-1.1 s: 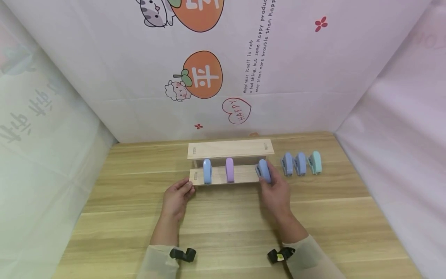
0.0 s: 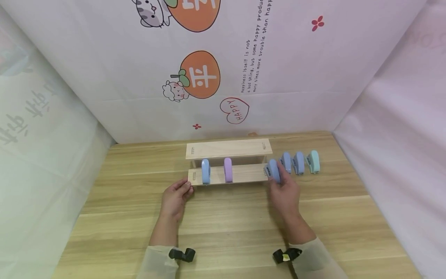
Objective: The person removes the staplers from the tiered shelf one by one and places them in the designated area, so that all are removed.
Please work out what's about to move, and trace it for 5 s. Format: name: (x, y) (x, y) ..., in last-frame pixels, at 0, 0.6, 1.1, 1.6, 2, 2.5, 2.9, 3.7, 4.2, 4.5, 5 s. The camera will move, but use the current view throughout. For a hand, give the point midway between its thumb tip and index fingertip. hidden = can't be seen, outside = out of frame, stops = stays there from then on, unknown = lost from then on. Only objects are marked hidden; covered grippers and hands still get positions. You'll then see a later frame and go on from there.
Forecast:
blue stapler: (273, 170) (276, 171) (280, 172) (284, 173) (286, 175) (288, 176) (290, 179) stops
right hand: (279, 171) (282, 171) (285, 171) (289, 172) (292, 174) (293, 176) (296, 179) stops

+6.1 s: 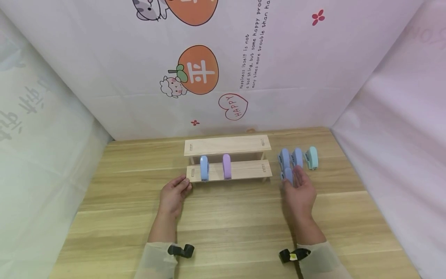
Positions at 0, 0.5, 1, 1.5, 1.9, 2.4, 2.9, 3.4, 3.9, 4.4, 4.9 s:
right hand: (295, 172) (290, 172) (287, 171) (283, 170) (279, 169) (275, 169) (272, 168) (267, 168) (261, 168) (255, 168) (251, 168)

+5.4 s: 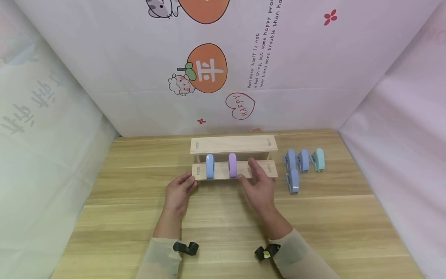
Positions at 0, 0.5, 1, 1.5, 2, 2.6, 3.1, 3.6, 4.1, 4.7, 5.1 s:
purple stapler: (233, 165) (233, 165) (233, 165) (232, 165) (232, 165) (232, 165) (232, 165) (233, 166) (236, 165) (240, 165) (244, 165)
right hand: (249, 166) (244, 167) (240, 166) (237, 165) (236, 163) (236, 163) (236, 163) (237, 164) (240, 164) (245, 163) (249, 163)

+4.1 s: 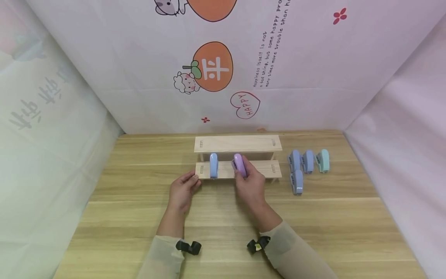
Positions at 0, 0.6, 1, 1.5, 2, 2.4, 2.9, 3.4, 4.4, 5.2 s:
purple stapler: (240, 165) (245, 164) (249, 165) (254, 165) (259, 166) (262, 166) (265, 165) (269, 165) (278, 165) (285, 166)
right hand: (244, 163) (249, 163) (254, 163) (259, 164) (264, 164) (267, 164) (270, 164) (273, 163) (284, 164) (291, 164)

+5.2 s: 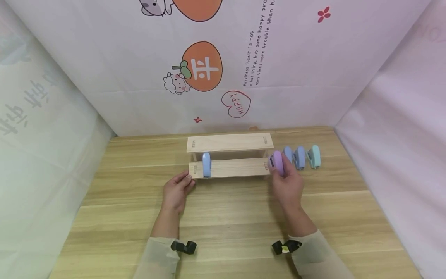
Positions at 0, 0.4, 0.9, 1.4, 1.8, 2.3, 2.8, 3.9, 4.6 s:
purple stapler: (277, 163) (282, 163) (287, 163) (292, 164) (295, 164) (300, 166) (304, 167) (306, 173) (304, 174)
right hand: (282, 161) (287, 162) (292, 162) (296, 163) (301, 163) (306, 164) (310, 166) (311, 170) (310, 173)

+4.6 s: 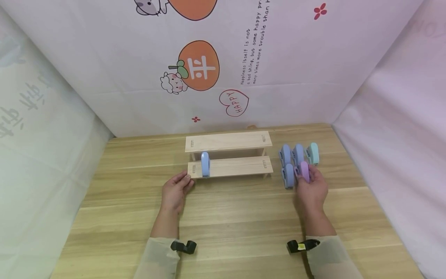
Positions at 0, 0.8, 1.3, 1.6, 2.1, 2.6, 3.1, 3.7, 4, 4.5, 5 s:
right hand: (309, 170) (308, 172) (309, 173) (309, 173) (309, 169) (313, 163) (313, 162) (307, 163) (305, 163) (298, 162) (288, 161)

